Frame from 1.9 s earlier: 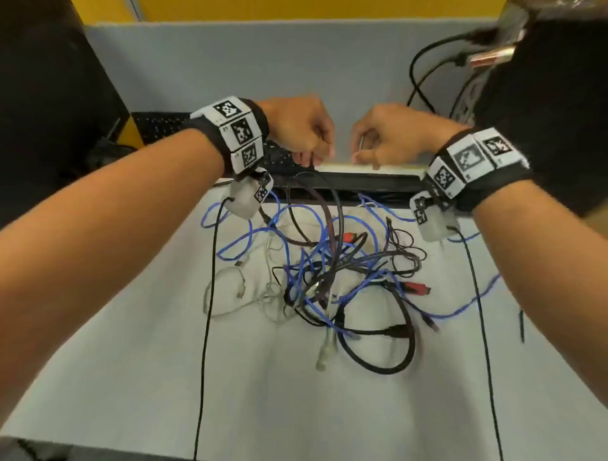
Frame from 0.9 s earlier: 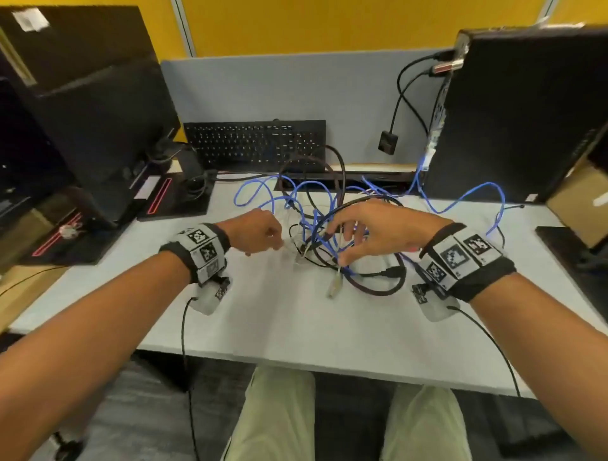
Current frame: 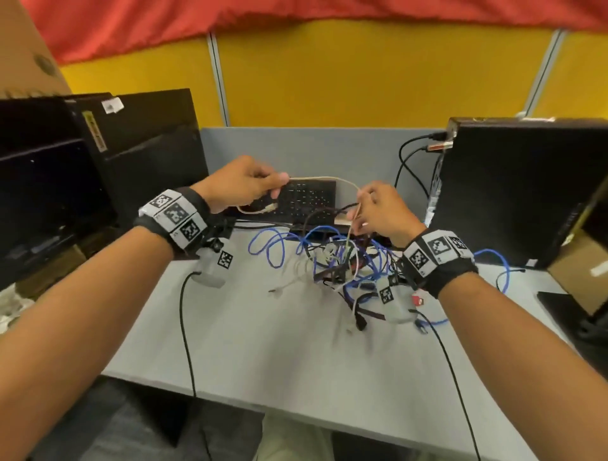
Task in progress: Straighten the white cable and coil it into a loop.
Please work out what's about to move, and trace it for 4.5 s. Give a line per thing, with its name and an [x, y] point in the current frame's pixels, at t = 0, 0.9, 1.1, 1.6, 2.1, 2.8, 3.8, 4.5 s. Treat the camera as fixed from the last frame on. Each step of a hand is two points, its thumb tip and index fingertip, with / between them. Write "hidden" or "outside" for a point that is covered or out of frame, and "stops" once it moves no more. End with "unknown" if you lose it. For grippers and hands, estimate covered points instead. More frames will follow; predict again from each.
beige USB cable: [323, 179] [307, 158] [291, 149] [295, 208] [311, 178] [303, 198] [281, 192] [302, 200]
left hand: [288, 175]/[274, 199] [285, 152]/[293, 165] [247, 134]/[253, 144] [292, 170]/[290, 184] [287, 169]/[281, 192] [304, 196]/[296, 207] [272, 170]/[263, 183] [303, 182]/[290, 206]
right hand: [362, 193]/[357, 202] [311, 167]/[307, 168] [318, 168]/[302, 159] [307, 207]/[293, 212] [338, 170]/[326, 169] [316, 201]/[313, 206] [353, 194]/[346, 199] [322, 185]/[325, 190]

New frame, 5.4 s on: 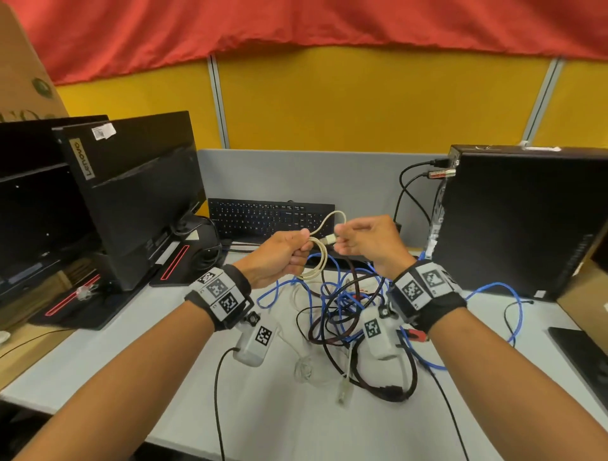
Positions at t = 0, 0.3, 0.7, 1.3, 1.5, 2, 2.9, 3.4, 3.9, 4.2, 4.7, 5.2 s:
beige USB cable: [319, 251] [326, 248] [328, 243] [328, 247] [335, 256] [323, 250] [323, 261] [308, 252] [312, 247] [316, 247] [313, 258] [311, 242]
left hand: [307, 230]/[305, 249] [311, 227]/[311, 248] [313, 219]/[318, 241] [320, 222]/[323, 244] [328, 231]/[326, 253] [311, 228]/[313, 249] [310, 238]/[313, 256] [295, 230]/[306, 248] [298, 224]/[308, 242] [303, 221]/[310, 242] [322, 245]/[324, 242] [314, 220]/[318, 226]
right hand: [337, 229]/[337, 232] [325, 231]/[322, 240] [321, 229]/[318, 238] [331, 220]/[328, 243] [329, 219]/[331, 230] [332, 237]/[332, 216] [323, 241]/[327, 252] [308, 253]/[307, 249] [312, 238]/[313, 241] [327, 220]/[324, 235] [362, 198]/[350, 216] [343, 230]/[334, 232]

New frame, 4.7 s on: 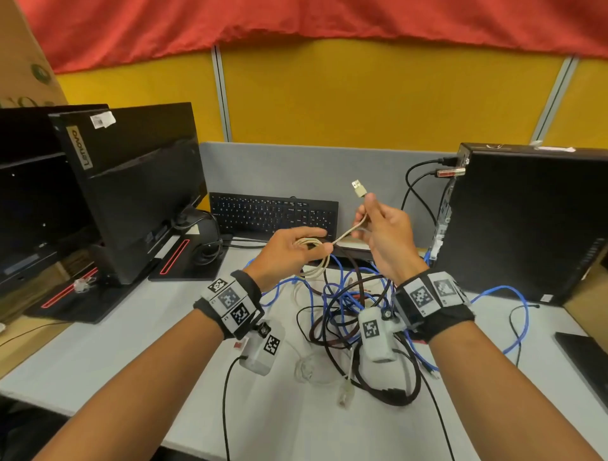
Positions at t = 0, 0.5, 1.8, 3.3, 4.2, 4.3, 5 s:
beige USB cable: [316, 256] [314, 240] [325, 236] [326, 258] [327, 257] [327, 257] [325, 263]
left hand: [327, 243]/[328, 239] [319, 217]/[322, 223] [314, 229]/[321, 235] [321, 240]/[321, 243] [322, 239]/[325, 236] [316, 240]/[320, 238] [313, 244]/[319, 246]
right hand: [369, 196]/[356, 214] [347, 228]/[338, 230] [336, 240]/[332, 210] [342, 216]/[350, 219] [330, 247]/[326, 242] [327, 248]/[327, 233] [324, 249]/[322, 239]

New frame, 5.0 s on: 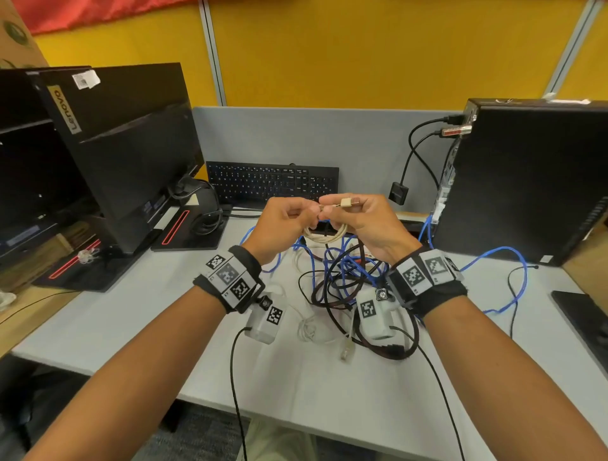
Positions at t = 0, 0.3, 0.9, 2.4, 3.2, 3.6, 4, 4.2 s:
beige USB cable: [326, 226] [323, 228] [238, 263] hidden hidden hidden hidden hidden
thin white cable: [308, 328] [308, 328] [308, 328] [303, 222] [312, 217] [312, 209] [311, 210] [322, 203]
left hand: [313, 208]/[319, 210] [313, 229]/[310, 221] [221, 264]/[223, 266] [308, 229]/[310, 218] [305, 209]/[309, 220] [303, 195]/[321, 207] [304, 205]/[312, 205] [302, 201]/[303, 206]
right hand: [324, 212]/[322, 202] [320, 207]/[320, 211] [285, 283]/[287, 285] [311, 222]/[312, 215] [328, 201]/[325, 205] [318, 198]/[320, 190] [320, 211]/[320, 199] [323, 206]/[322, 210]

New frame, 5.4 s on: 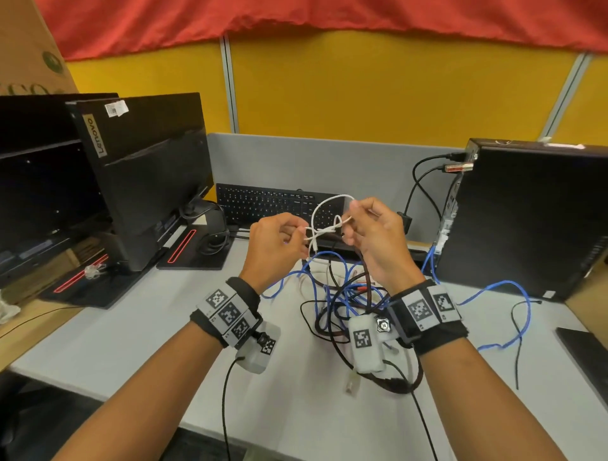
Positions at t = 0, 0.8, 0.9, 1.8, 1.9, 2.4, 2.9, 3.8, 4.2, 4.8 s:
thin white cable: [326, 223] [332, 223] [325, 222] [336, 230] [338, 229] [332, 222] [334, 221] [340, 220] [343, 228] [343, 231]
left hand: [299, 229]/[306, 228] [313, 228]/[315, 236] [313, 227]/[315, 237] [287, 224]/[290, 244] [288, 222]/[280, 245] [285, 215]/[283, 234] [286, 213]/[284, 231] [334, 230]/[328, 217] [330, 237]/[335, 228] [315, 232]/[320, 231]
right hand: [350, 205]/[349, 217] [372, 205]/[366, 198] [358, 210]/[361, 201] [353, 221]/[351, 223] [355, 220]/[352, 220] [344, 218]/[344, 215] [346, 215]/[347, 213] [347, 213]/[346, 204] [355, 216]/[352, 202] [354, 228]/[357, 220]

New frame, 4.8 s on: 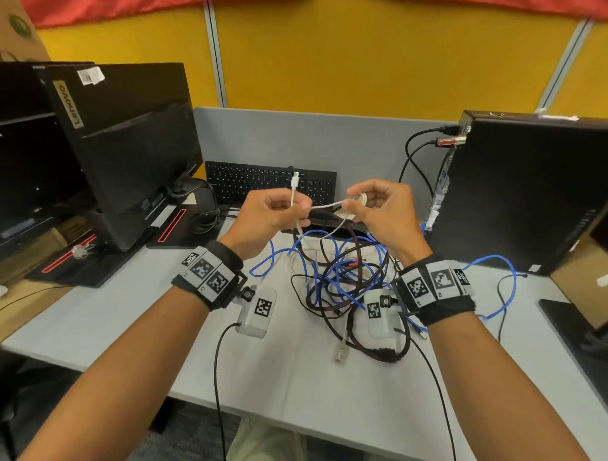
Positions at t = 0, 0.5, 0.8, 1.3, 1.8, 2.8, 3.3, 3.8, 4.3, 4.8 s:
thin white cable: [333, 205] [334, 195] [341, 195] [312, 204] [301, 203] [314, 211] [290, 194] [299, 210] [304, 230] [275, 210]
left hand: [305, 207]/[309, 205] [305, 202]/[309, 190] [293, 230]/[295, 243] [306, 201]/[308, 197] [293, 205]/[300, 217] [295, 189]/[301, 204] [242, 186]/[238, 202] [283, 208]/[283, 221] [299, 207]/[303, 224] [256, 187]/[264, 198]
right hand: [344, 202]/[347, 194] [355, 183]/[359, 178] [377, 172]/[383, 163] [309, 198]/[314, 189] [325, 190]/[324, 193] [297, 254]/[294, 188] [343, 204]/[335, 199] [324, 199]/[322, 199] [293, 220]/[309, 236] [311, 223]/[312, 232]

